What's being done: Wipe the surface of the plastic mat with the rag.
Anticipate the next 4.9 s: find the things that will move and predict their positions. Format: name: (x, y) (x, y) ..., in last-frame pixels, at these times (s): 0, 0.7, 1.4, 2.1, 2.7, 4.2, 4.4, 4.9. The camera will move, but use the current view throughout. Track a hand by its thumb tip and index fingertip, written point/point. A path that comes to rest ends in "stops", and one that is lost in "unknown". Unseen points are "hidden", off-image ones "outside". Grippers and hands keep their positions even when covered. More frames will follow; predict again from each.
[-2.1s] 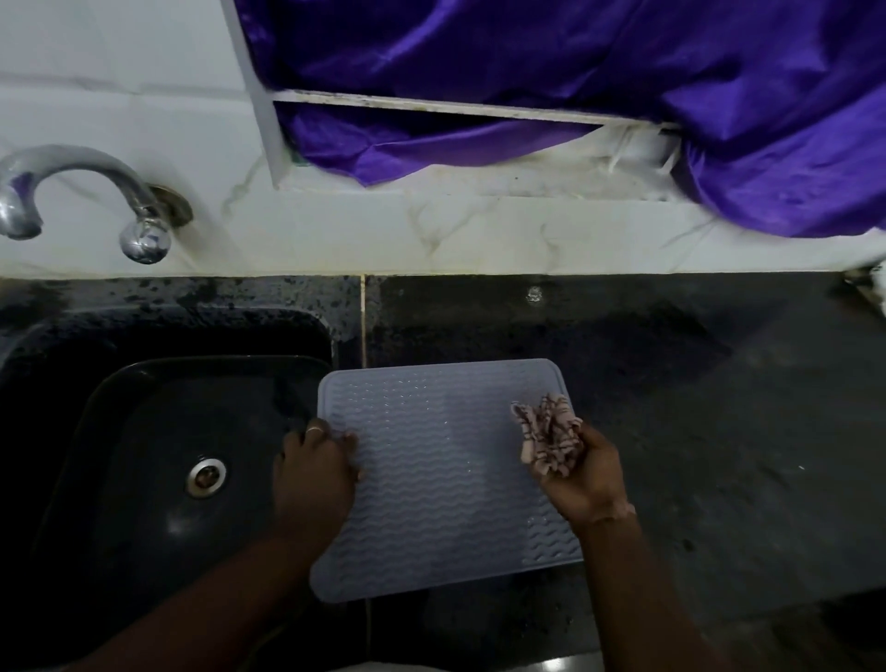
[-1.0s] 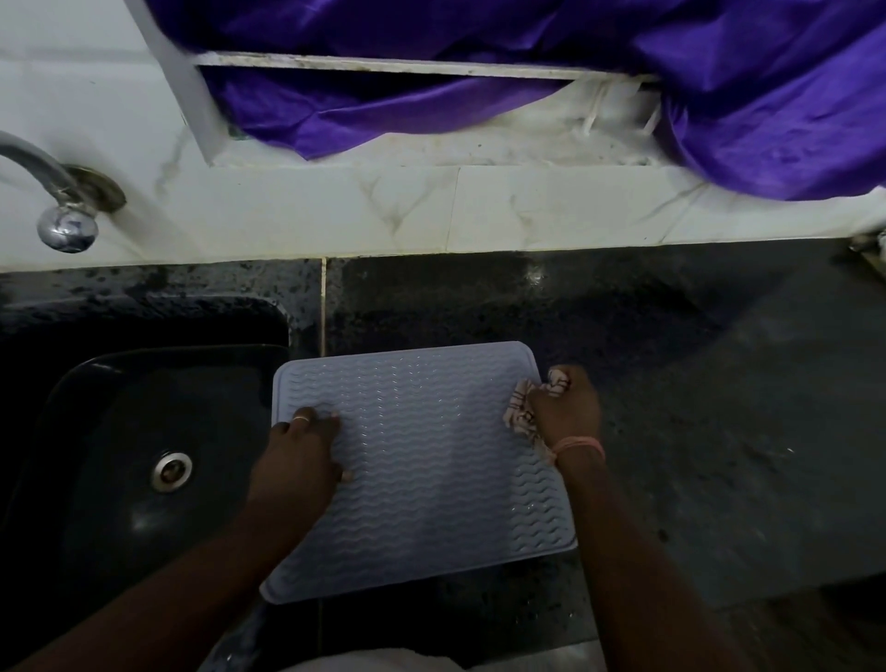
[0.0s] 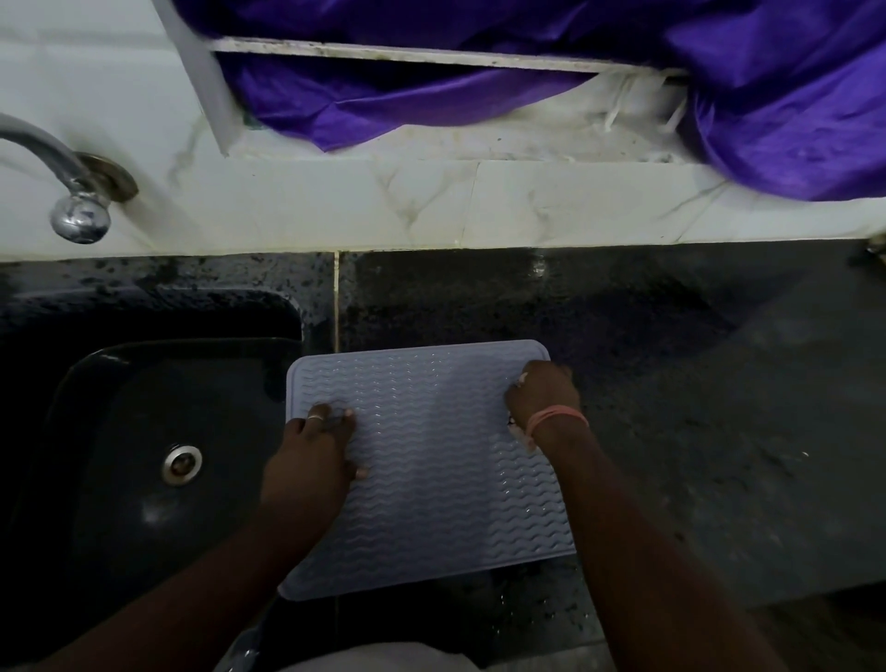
checkered cloth rag: (521, 402) (425, 406) (353, 423) (346, 417) (481, 421) (444, 406) (427, 407) (352, 420)
left hand: (361, 463)/(351, 409) (328, 476)/(335, 416) (327, 450)/(327, 431) (319, 477)/(304, 437) (328, 481)/(308, 435) (325, 474)/(312, 421) (327, 476)/(313, 425) (328, 479)/(287, 435)
right hand: (516, 385)/(524, 383) (421, 392)/(431, 395) (341, 395)/(356, 396) (344, 405)/(355, 367) (452, 428)/(504, 405) (434, 417)/(445, 399) (417, 421)/(427, 399) (339, 437)/(348, 413)

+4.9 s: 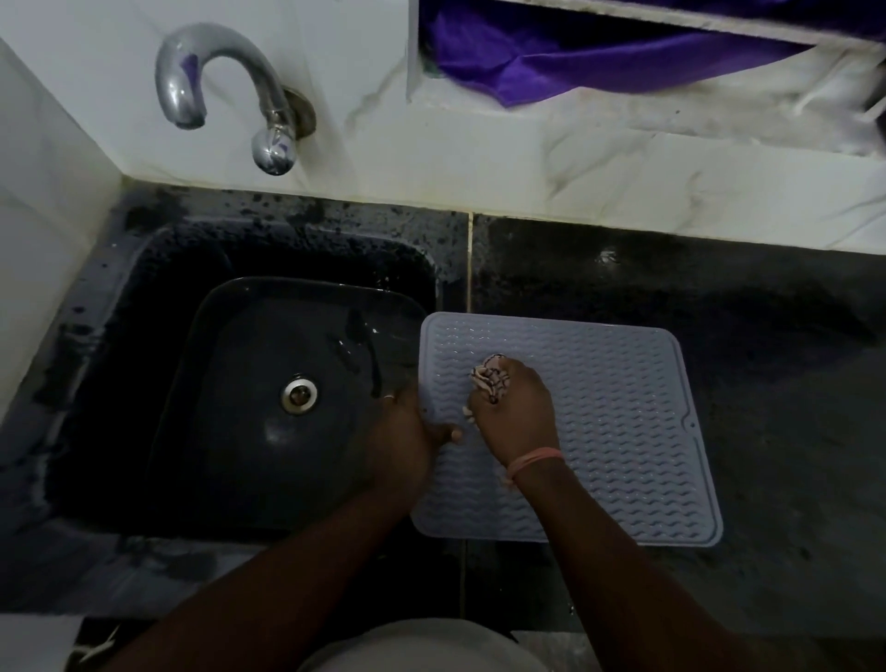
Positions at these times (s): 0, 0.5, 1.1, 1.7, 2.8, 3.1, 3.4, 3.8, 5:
checkered cloth rag: (490, 380) (441, 379) (665, 406) (672, 403) (541, 387) (495, 386) (457, 383) (464, 392) (578, 388)
left hand: (464, 431)/(424, 383) (437, 416)/(433, 395) (459, 425)/(426, 367) (458, 426)/(428, 372) (452, 409)/(431, 367) (460, 426)/(396, 357) (454, 413)/(386, 355) (457, 410)/(381, 355) (465, 427)/(408, 354)
right hand: (477, 393)/(486, 373) (425, 382)/(430, 372) (657, 401)/(663, 391) (667, 397)/(667, 418) (533, 391)/(551, 380) (486, 392)/(507, 379) (449, 387)/(467, 372) (461, 370)/(463, 363) (577, 378)/(584, 394)

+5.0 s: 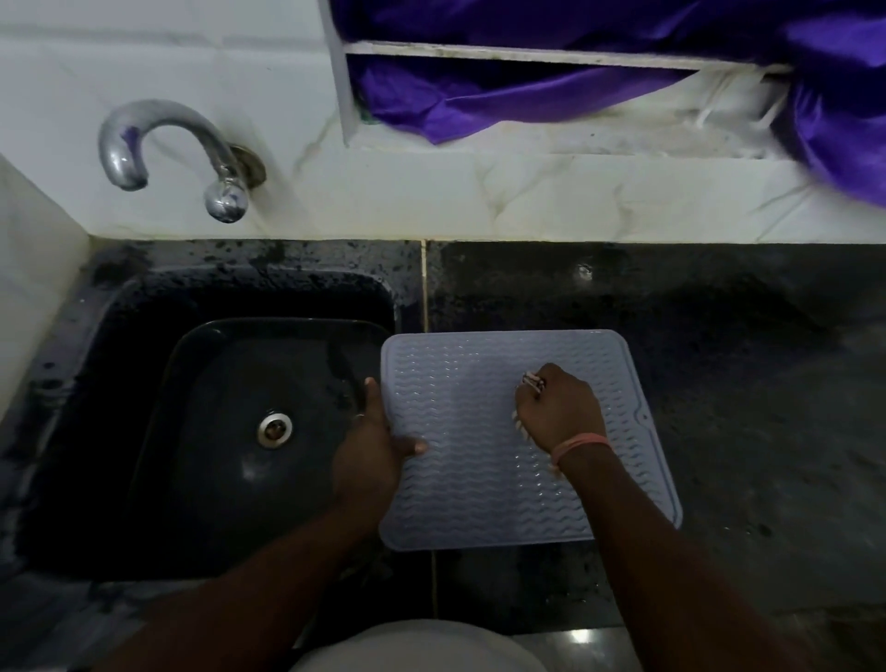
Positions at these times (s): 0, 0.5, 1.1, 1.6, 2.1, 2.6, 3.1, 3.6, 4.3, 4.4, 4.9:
checkered cloth rag: (530, 392) (423, 395) (500, 405) (634, 410) (597, 395) (509, 400) (415, 411) (465, 401) (627, 411) (623, 408) (574, 407)
left hand: (427, 441)/(367, 376) (419, 434)/(350, 371) (429, 438)/(353, 374) stops
right hand: (528, 383)/(536, 397) (420, 387)/(430, 396) (504, 382)/(496, 395) (628, 399)/(631, 411) (591, 387)/(600, 404) (508, 394)/(514, 407) (414, 394)/(418, 408) (467, 378)/(451, 382) (619, 424)/(628, 429) (617, 419)/(625, 430) (563, 415)/(573, 424)

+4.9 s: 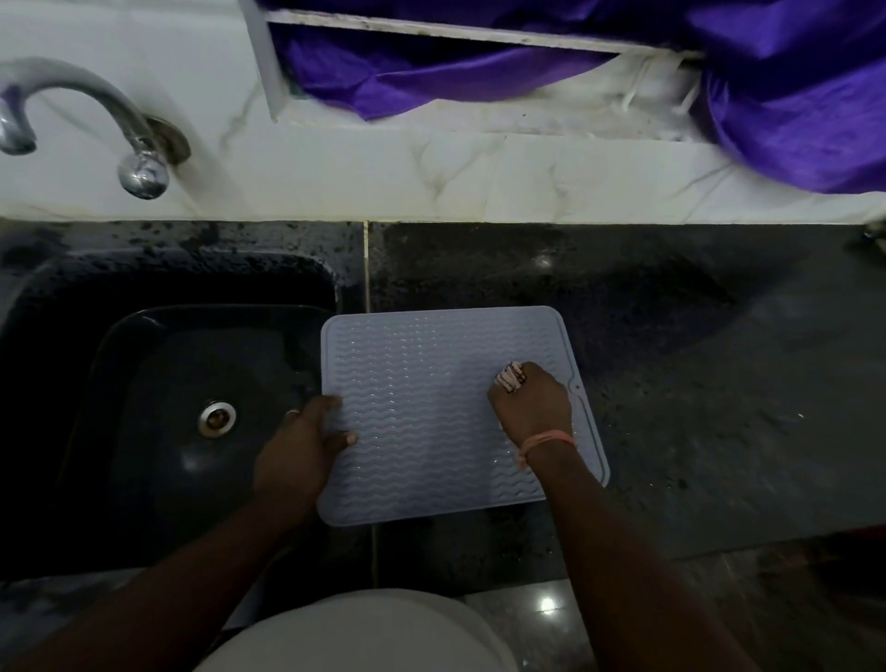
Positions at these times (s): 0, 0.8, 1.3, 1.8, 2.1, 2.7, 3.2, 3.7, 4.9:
checkered cloth rag: (509, 378) (393, 390) (361, 390) (390, 403) (510, 397) (533, 376) (458, 385) (349, 401) (559, 388)
right hand: (500, 387)/(508, 394) (383, 403)/(394, 408) (349, 401)/(352, 400) (375, 392)/(376, 391) (499, 382)/(501, 387) (524, 381)/(533, 391) (446, 391)/(455, 402) (335, 408)/(340, 408) (559, 384)/(598, 370)

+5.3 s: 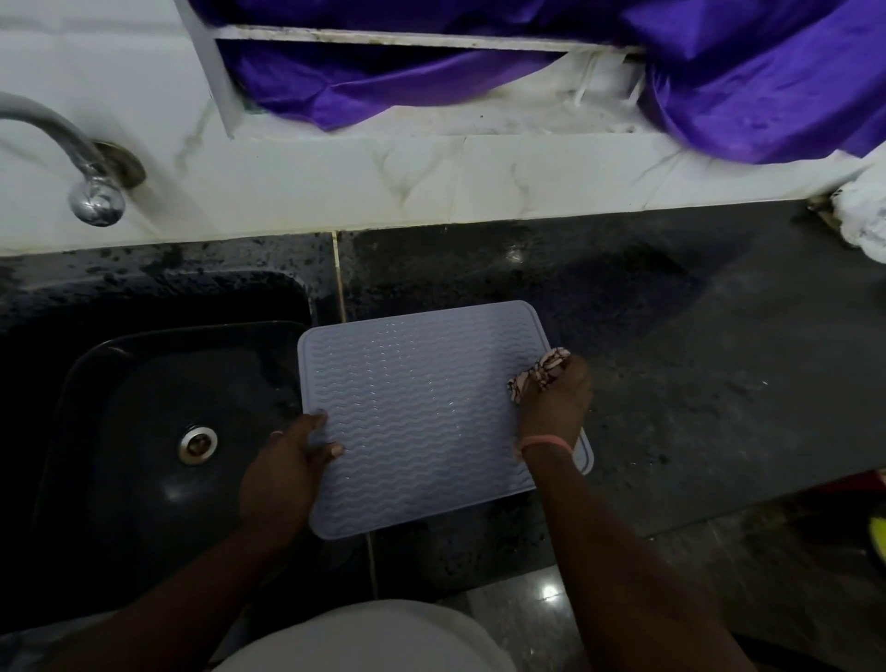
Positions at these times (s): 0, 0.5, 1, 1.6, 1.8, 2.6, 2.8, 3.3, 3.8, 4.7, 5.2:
checkered cloth rag: (540, 373) (529, 365) (483, 366) (412, 380) (382, 384) (363, 398) (422, 389) (543, 380) (554, 374) (433, 388) (368, 400)
left hand: (337, 442)/(323, 414) (337, 442)/(322, 415) (336, 442)/(321, 413) (337, 442)/(319, 414) (338, 439)/(319, 413) (325, 443)/(319, 434) (328, 442)/(317, 423) (331, 447)/(322, 438) (331, 449)/(329, 439) (330, 445)/(330, 434) (316, 437)/(323, 456)
right hand: (533, 379)/(562, 361) (517, 378)/(545, 357) (471, 384)/(494, 359) (398, 396)/(428, 371) (364, 402)/(395, 376) (349, 395)/(375, 384) (409, 385)/(436, 382) (525, 375)/(566, 373) (536, 383)/(566, 370) (415, 405)/(443, 376) (347, 420)/(381, 382)

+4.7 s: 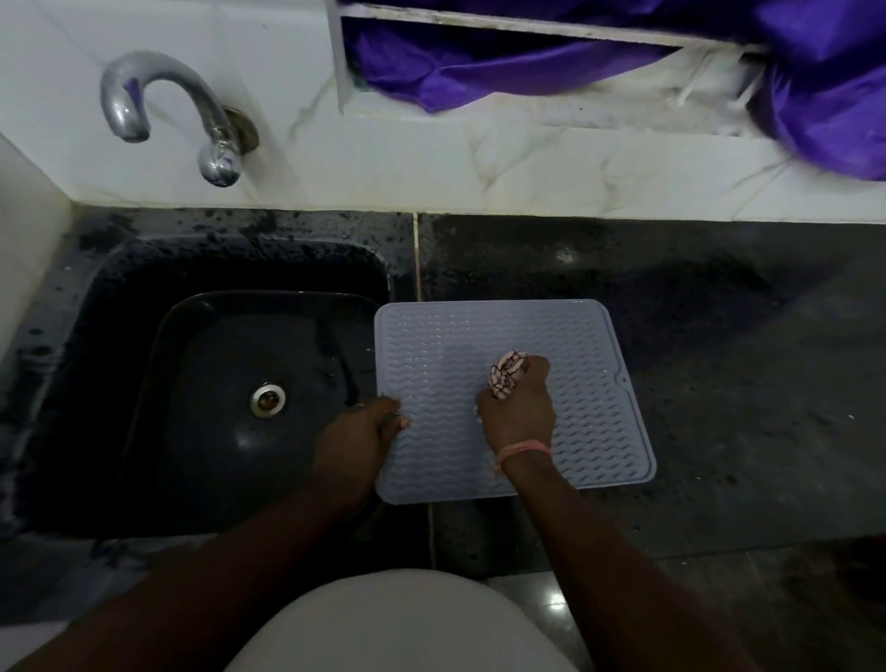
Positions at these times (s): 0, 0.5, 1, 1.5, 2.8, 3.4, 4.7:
checkered cloth rag: (507, 374) (444, 378) (420, 383) (630, 389) (433, 397) (612, 378) (645, 404)
left hand: (403, 415)/(401, 406) (392, 405)/(392, 425) (394, 429)/(395, 431) (393, 420)/(397, 409) (392, 444)/(397, 414) (395, 440)/(387, 404) (390, 440)/(396, 420)
right hand: (487, 388)/(517, 364) (422, 394)/(457, 362) (399, 389)/(435, 368) (606, 392)/(639, 388) (413, 396)/(454, 387) (589, 376)/(620, 371) (626, 402)/(673, 407)

